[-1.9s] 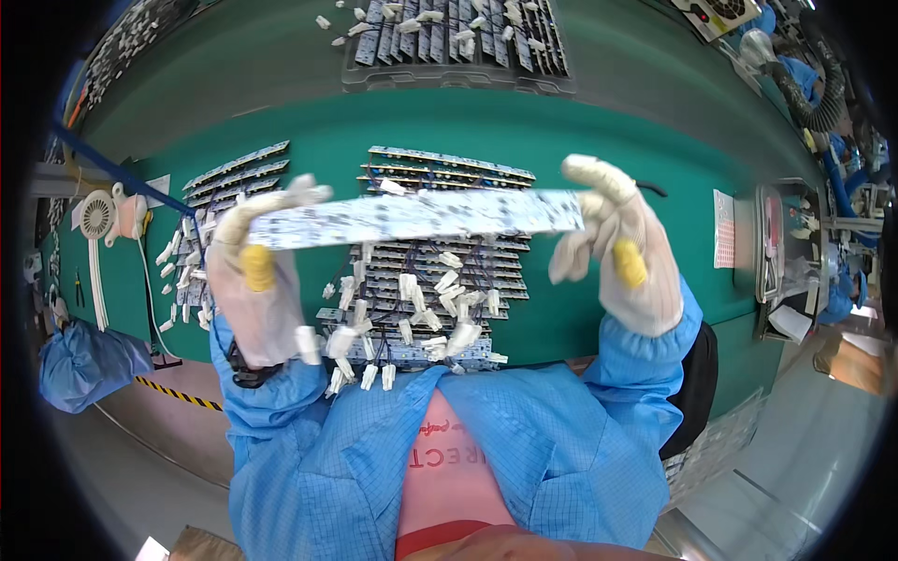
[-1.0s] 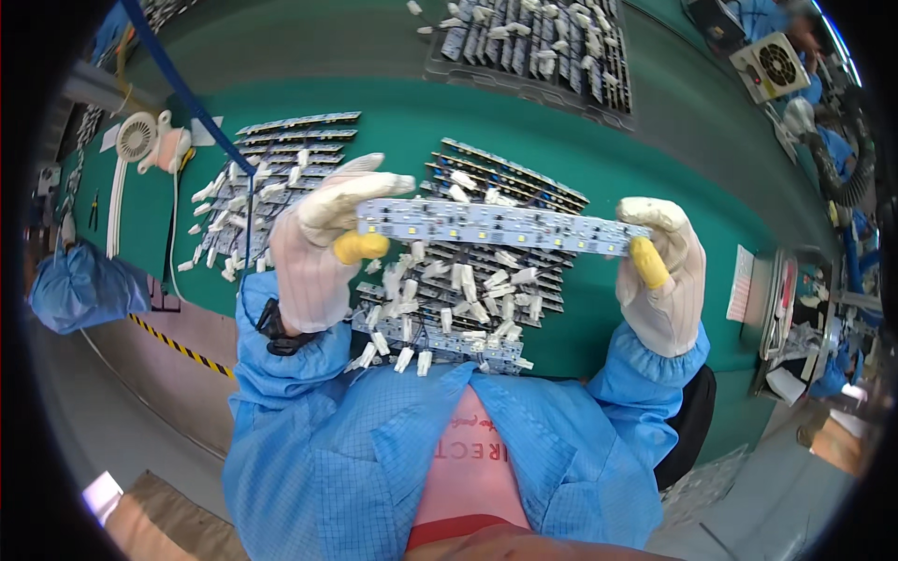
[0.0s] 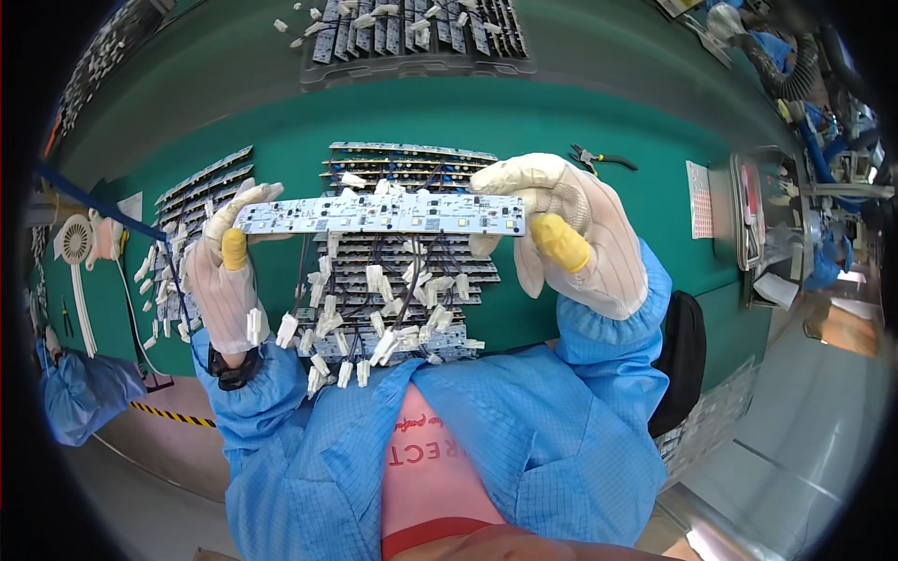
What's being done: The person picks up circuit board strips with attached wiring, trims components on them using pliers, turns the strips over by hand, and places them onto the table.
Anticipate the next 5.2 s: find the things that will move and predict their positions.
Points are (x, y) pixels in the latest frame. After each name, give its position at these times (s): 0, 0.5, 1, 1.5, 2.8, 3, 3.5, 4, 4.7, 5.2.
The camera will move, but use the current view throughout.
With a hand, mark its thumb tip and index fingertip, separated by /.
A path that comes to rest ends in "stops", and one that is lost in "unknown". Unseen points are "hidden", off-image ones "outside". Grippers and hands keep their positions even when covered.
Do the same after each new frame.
white LED circuit board strip with wires: (379, 215) (367, 214) (368, 215) (375, 215) (377, 225) (376, 237) (377, 238) (367, 226) (386, 225) (367, 231)
black and yellow cutting pliers: (595, 161) (595, 161) (595, 161) hidden (576, 166) (474, 214) (456, 221) (600, 155) hidden hidden
left hand: (238, 216)/(258, 185) (268, 264)/(253, 196) (252, 212)/(244, 175) (265, 265)/(262, 199) (270, 234)/(282, 197) (280, 261)/(281, 207) (278, 262)/(280, 209) (257, 242)/(273, 196) (303, 298)/(281, 234) (272, 294)/(252, 229)
right hand: (518, 225)/(489, 182) (539, 180)/(506, 152) (514, 249)/(496, 185) (549, 177)/(519, 157) (574, 176)/(567, 148) (483, 232)/(490, 168) (459, 247)/(469, 190) (598, 167)/(609, 142) (557, 196)/(529, 142) (557, 211)/(532, 155)

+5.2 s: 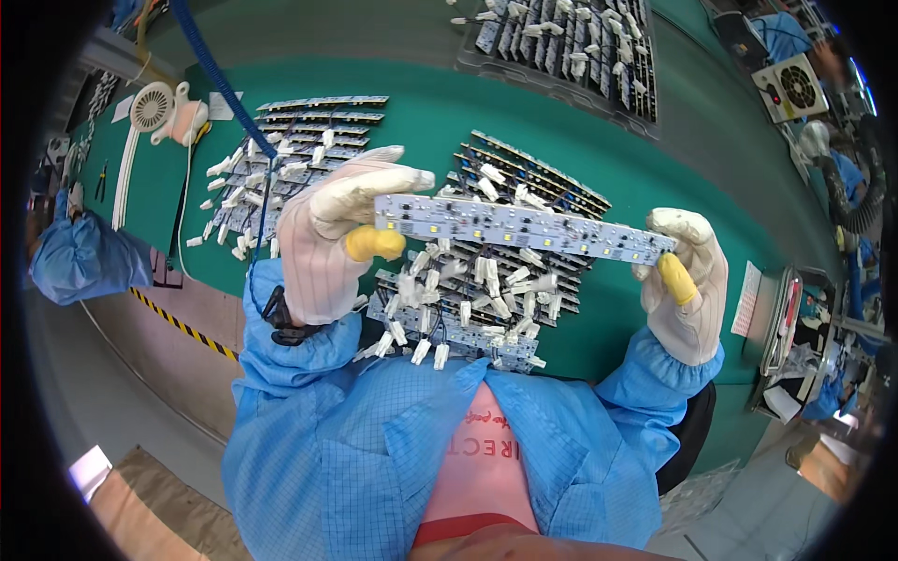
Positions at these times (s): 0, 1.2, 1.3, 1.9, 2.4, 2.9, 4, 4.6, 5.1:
white LED circuit board strip with wires: (526, 227) (523, 217) (520, 215) (515, 196) (513, 200) (508, 203) (539, 224) (527, 218) (528, 217)
left hand: (410, 248)/(406, 175) (373, 183)/(370, 135) (374, 193)/(376, 141) (399, 184)/(393, 133) (362, 154)/(378, 128) (349, 179)/(356, 129) (420, 254)/(421, 173) (388, 199)/(386, 146) (378, 164)/(389, 145)
right hand: (677, 271)/(660, 217) (647, 268)/(643, 218) (665, 269)/(646, 214) (644, 243)/(631, 200) (632, 250)/(613, 210) (619, 248)/(609, 204) (690, 276)/(648, 204) (682, 295)/(644, 218) (642, 277)/(632, 227)

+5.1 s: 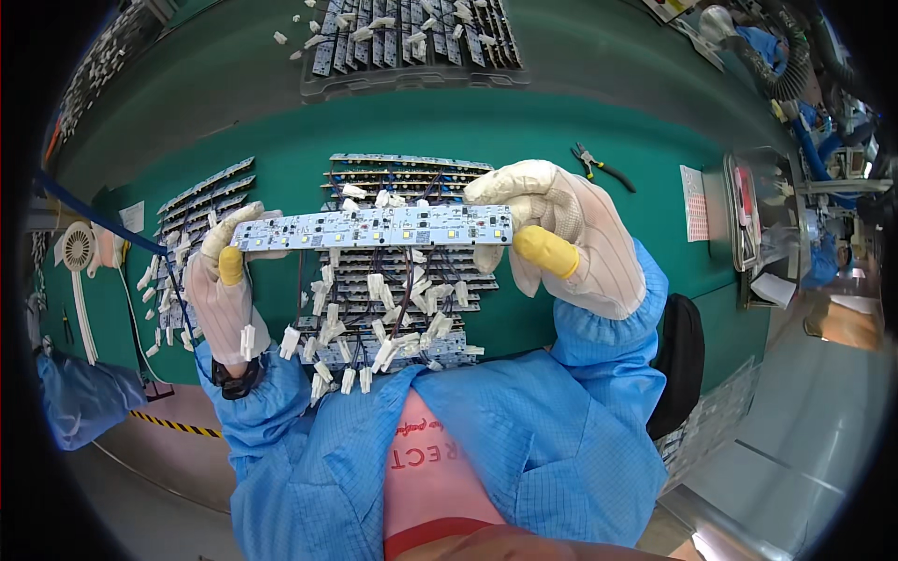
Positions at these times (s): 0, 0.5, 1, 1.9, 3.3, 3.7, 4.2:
white LED circuit board strip with wires: (370, 227) (351, 228) (347, 220) (359, 218) (351, 215) (350, 221) (353, 231)
left hand: (232, 238)/(252, 209) (234, 261)/(228, 213) (243, 270)/(244, 212) (240, 228)/(241, 193) (243, 240)/(242, 198) (233, 261)/(240, 214) (238, 206)/(239, 185)
right hand: (507, 240)/(479, 190) (520, 207)/(488, 168) (506, 189)/(485, 152) (506, 233)/(484, 176) (506, 218)/(491, 162) (514, 195)/(493, 156) (514, 269)/(456, 197)

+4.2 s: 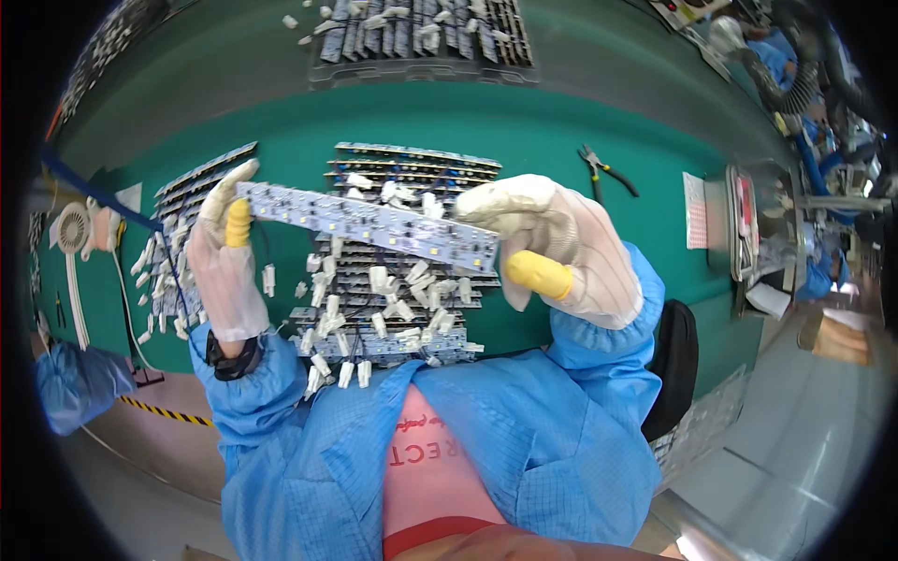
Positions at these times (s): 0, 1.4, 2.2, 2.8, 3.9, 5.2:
white LED circuit board strip with wires: (365, 223) (369, 189) (376, 203) (371, 208) hidden hidden
left hand: (242, 191)/(244, 169) (259, 238)/(270, 208) (214, 205)/(248, 183) (239, 231)/(260, 200) (162, 172)/(167, 153) (202, 258)/(193, 165)
right hand: (537, 270)/(473, 194) (511, 161)/(491, 150) (561, 197)/(500, 205) (525, 178)/(502, 171) (510, 211)/(483, 176) (516, 251)/(489, 206)

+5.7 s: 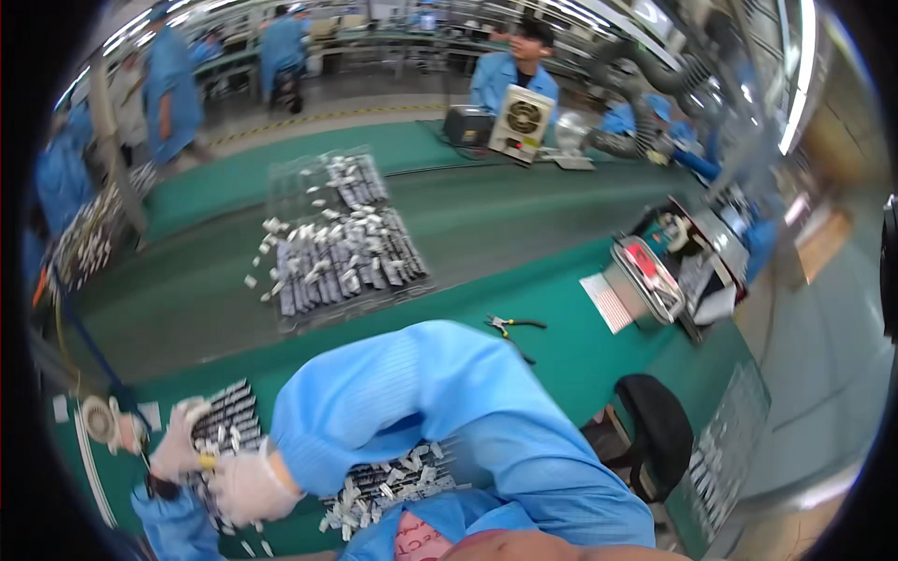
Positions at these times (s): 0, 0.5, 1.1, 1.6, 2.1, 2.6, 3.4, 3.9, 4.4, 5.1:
stack of wired circuit board strips: (227, 442) (218, 430) (200, 393) (193, 370) (195, 284) (179, 308) stops
white LED circuit board strip with wires: (366, 368) (366, 368) (366, 368) (366, 368) (366, 368) (366, 368) (364, 365) (359, 365) (370, 419) (372, 421)
left hand: (223, 475)/(204, 413) (219, 445)/(198, 399) (227, 422)/(180, 357) (238, 395)/(198, 349) (220, 293)/(198, 279) (226, 328)/(202, 298) (324, 419)/(332, 399) (276, 420)/(281, 382) (328, 458)/(306, 422) (338, 472)/(313, 434)
right hand: (265, 517)/(246, 512) (249, 505)/(250, 505) (276, 394)/(267, 403) (272, 381)/(241, 380) (306, 347)/(257, 330) (476, 334)/(465, 316) (419, 365)/(409, 347) (426, 358)/(421, 331) (448, 382)/(432, 363) (462, 368)/(443, 349)

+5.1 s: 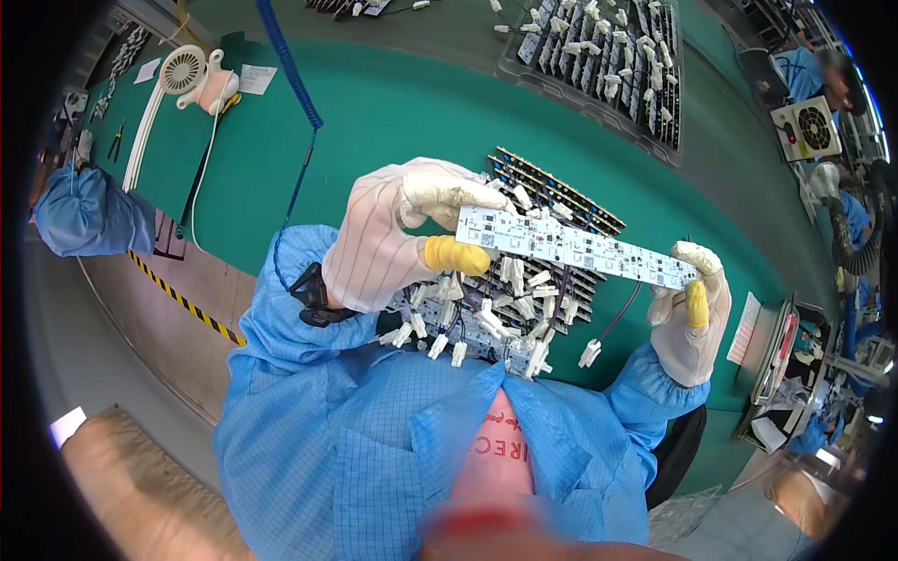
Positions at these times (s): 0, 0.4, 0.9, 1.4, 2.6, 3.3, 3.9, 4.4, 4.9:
black and yellow cutting pliers: (716, 278) (716, 278) (716, 278) (716, 278) (605, 277) (597, 266) (577, 271) stops
white LED circuit board strip with wires: (581, 248) (574, 248) (574, 249) (566, 241) (570, 269) (560, 270) (556, 277) (554, 271) (553, 267)
left hand: (484, 273)/(489, 203) (475, 258)/(476, 201) (479, 266)/(479, 200) (470, 245)/(469, 188) (503, 276)/(502, 220) (498, 264)/(493, 218) (500, 279)/(507, 229) (495, 268)/(498, 216) (502, 267)/(503, 210)
right hand: (699, 284)/(681, 243) (700, 288)/(678, 244) (687, 285)/(680, 239) (691, 284)/(677, 233) (589, 307)/(635, 259) (581, 293)/(612, 255) (563, 300)/(593, 250) (574, 301)/(608, 255) (567, 298)/(597, 254)

